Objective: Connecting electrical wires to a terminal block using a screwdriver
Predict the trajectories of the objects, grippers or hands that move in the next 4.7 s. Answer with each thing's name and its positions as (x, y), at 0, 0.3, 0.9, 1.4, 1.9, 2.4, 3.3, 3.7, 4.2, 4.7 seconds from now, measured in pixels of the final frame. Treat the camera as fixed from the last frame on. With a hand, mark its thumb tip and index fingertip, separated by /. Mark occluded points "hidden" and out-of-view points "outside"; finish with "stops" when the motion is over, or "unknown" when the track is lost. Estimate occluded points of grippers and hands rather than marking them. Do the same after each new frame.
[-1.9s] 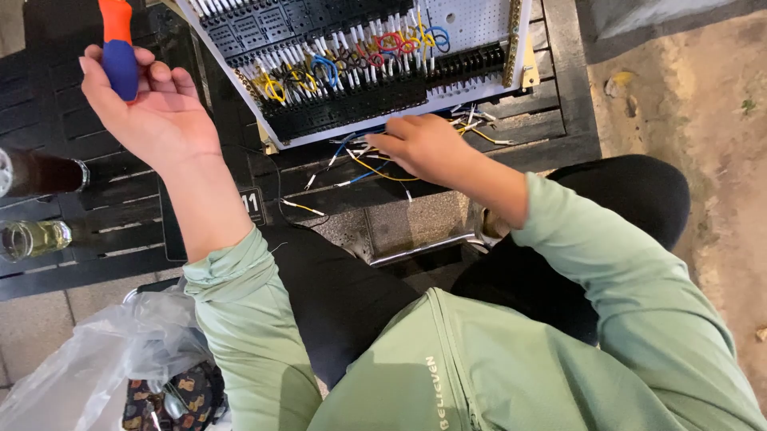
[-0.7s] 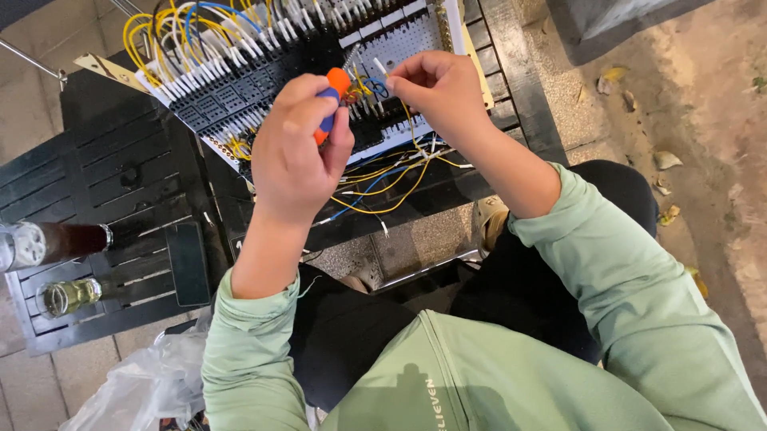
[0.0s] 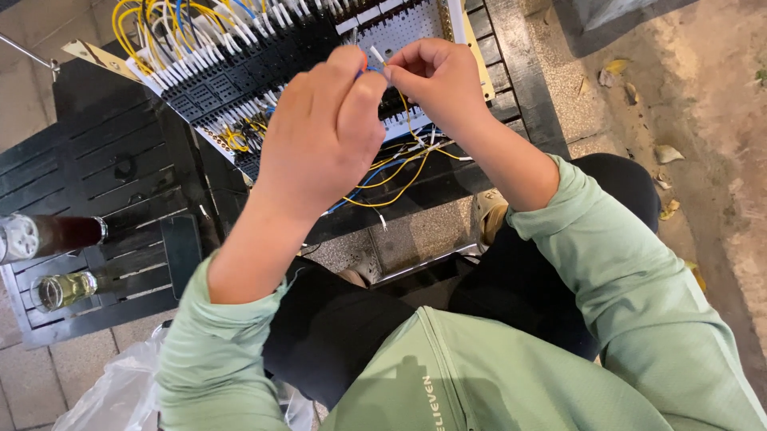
orange and blue screwdriver: (361, 68) (366, 71) (352, 48) (362, 53) (358, 48) (355, 43) (356, 42) (363, 42) (355, 34) hidden
left hand: (352, 90)/(371, 79) (345, 92)/(365, 86) (360, 74)/(375, 23) (372, 88)/outside (373, 79)/(356, 37) (345, 70)/outside (370, 51)/outside (381, 45)/(352, 6) (361, 31)/(334, 29) (386, 45)/(344, 22)
right hand: (390, 71)/(390, 75) (388, 69)/(390, 72) (388, 71)/(385, 72) (388, 71)/(385, 77) (383, 65)/(382, 67) (378, 62)/(381, 67) (379, 65)/(374, 66) (382, 67)/(376, 66) (374, 62)/(379, 67) (381, 64)/(374, 66)

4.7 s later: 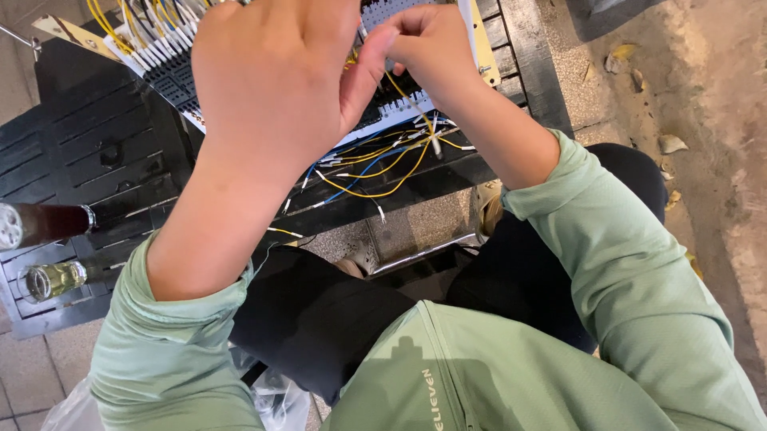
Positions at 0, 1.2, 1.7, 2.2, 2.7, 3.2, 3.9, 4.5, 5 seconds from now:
orange and blue screwdriver: hidden (324, 18) hidden hidden hidden hidden hidden (295, 30) (300, 70)
yellow wire with white ends: (404, 93) (396, 82) (394, 83) (395, 85) (397, 90) (397, 88) (397, 87) (388, 44) (376, 35)
left hand: (386, 24)/outside (329, 38)/outside (375, 32)/(347, 3) (377, 11)/(346, 5) (344, 43)/outside (358, 39)/(353, 6) (379, 27)/(350, 12) (292, 63)/(281, 31) (287, 89)/(257, 42)
right hand: (379, 47)/(372, 48) (366, 30)/(372, 41) (372, 45)/(370, 43) (372, 35)/(373, 47) (375, 39)/(394, 48) (374, 38)/(378, 48) (375, 38)/(405, 50) (398, 55)/(394, 60) (375, 27)/(385, 33)

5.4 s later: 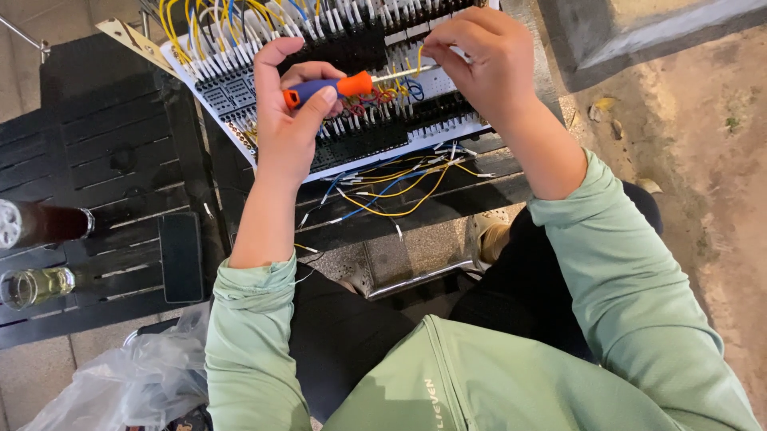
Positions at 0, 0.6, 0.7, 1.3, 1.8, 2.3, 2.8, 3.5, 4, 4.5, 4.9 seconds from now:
orange and blue screwdriver: (355, 85) (379, 82) (382, 84) (381, 101) (371, 94) (388, 108) (370, 86) (408, 103) (331, 112) (350, 147) (348, 144)
yellow wire with white ends: (421, 57) (430, 57) (431, 58) (427, 84) (426, 73) (440, 88) (421, 61) (445, 66) (443, 66) (437, 75) (436, 77)
left hand: (331, 91)/(301, 50) (356, 94)/(333, 67) (361, 99)/(338, 73) (361, 111)/(341, 84) (344, 105)/(320, 79) (366, 117)/(345, 86) (342, 100)/(316, 66) (395, 127)/(379, 104) (317, 144)/(295, 129) (331, 178)/(312, 167) (331, 178)/(309, 165)
right hand: (426, 37)/(429, 45) (423, 101)/(425, 96) (430, 106)/(429, 96) (447, 65)/(441, 75) (449, 107)/(441, 108) (455, 52)/(459, 60) (428, 62)/(433, 63) (432, 102)/(434, 102) (430, 95)/(432, 85) (417, 96)/(422, 89) (413, 94)/(418, 87)

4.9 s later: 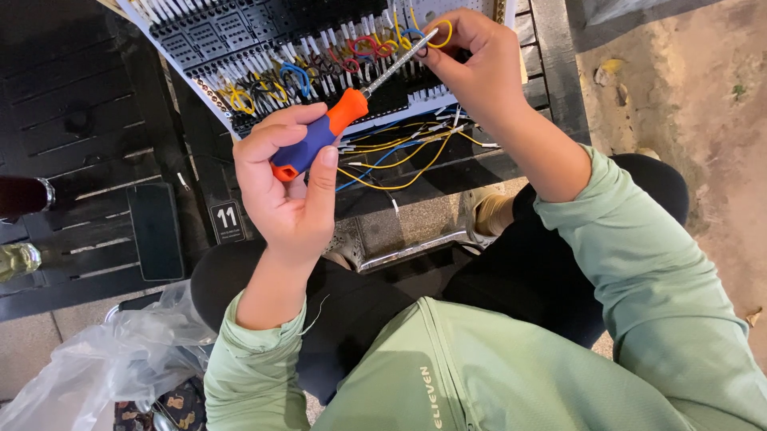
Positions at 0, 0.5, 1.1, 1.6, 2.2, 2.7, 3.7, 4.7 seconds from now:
orange and blue screwdriver: (346, 110) (348, 109) (359, 78) (405, 71) (417, 74) (394, 55) (403, 66) (367, 66)
yellow wire with white ends: (447, 26) (447, 18) (448, 11) (459, 48) (449, 54) (459, 34) (445, 30) (438, 15)
left hand: (326, 152)/(298, 137) (328, 150)/(300, 134) (340, 112)/(325, 88) (377, 88)/(355, 39) (389, 97)/(366, 55) (370, 80)/(353, 39) (375, 84)/(349, 45) (341, 88)/(310, 60)
right hand: (418, 48)/(424, 39) (429, 44)/(427, 31) (434, 38)/(432, 23) outside (454, 6)/outside outside (448, 43)/(419, 13) (423, 63)/(432, 48)

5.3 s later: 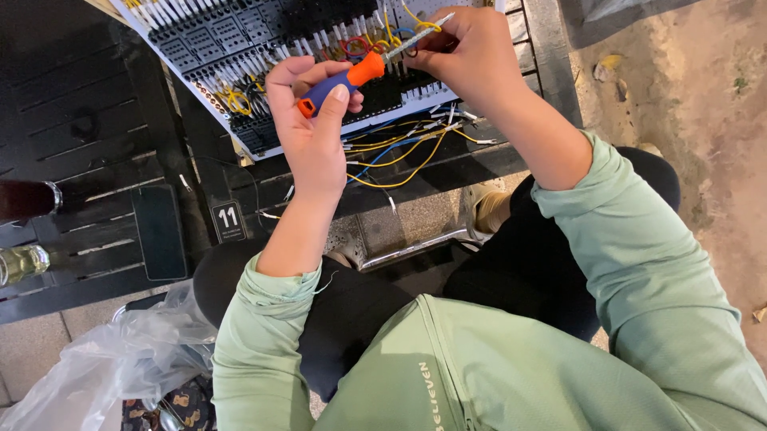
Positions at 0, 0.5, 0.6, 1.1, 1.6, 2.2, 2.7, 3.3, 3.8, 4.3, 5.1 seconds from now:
orange and blue screwdriver: (366, 69) (365, 71) (364, 71) (330, 127) (366, 140) (402, 132) (419, 133) (435, 129) (441, 124) (439, 127) (433, 126)
yellow wire with white ends: (430, 25) (433, 31) (431, 32) (429, 37) (427, 35) (425, 36) (418, 39) stops
left hand: (339, 90)/(312, 68) (341, 91)/(315, 69) (340, 92)/(312, 71) (315, 159)/(274, 145) (356, 172)/(338, 159) (405, 163)/(416, 148) (428, 159)/(440, 150) (443, 156)/(474, 147) (450, 148)/(465, 150) (469, 155)/(461, 128) (458, 159)/(463, 111)
right hand: (408, 60)/(419, 54) (407, 62)/(421, 54) (408, 63)/(418, 55) (409, 67)/(437, 68) (413, 62)/(439, 63) (412, 66)/(438, 65) (411, 56)/(425, 54) (411, 59)/(419, 51) (409, 61)/(424, 57) (414, 57)/(425, 52) (414, 60)/(430, 54)

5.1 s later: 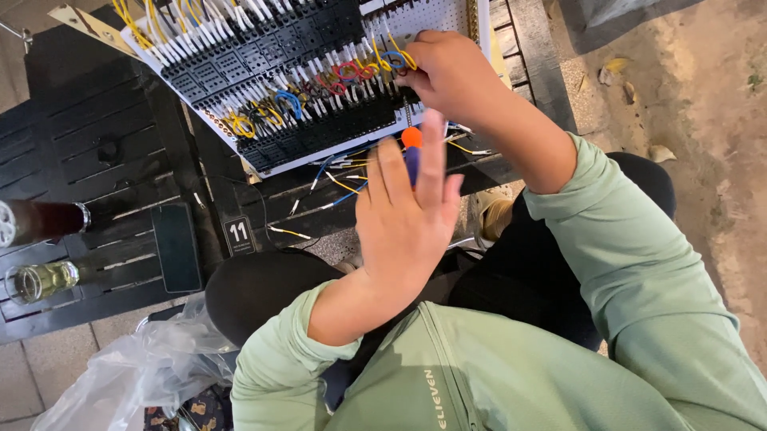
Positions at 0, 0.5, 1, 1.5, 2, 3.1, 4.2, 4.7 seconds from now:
left hand: (440, 170)/(438, 126) (429, 157)/(408, 112) (445, 153)/(412, 112) (430, 163)/(417, 120) (444, 161)/(401, 115) (424, 168)/(425, 113) (423, 156)/(416, 115) (433, 156)/(422, 119)

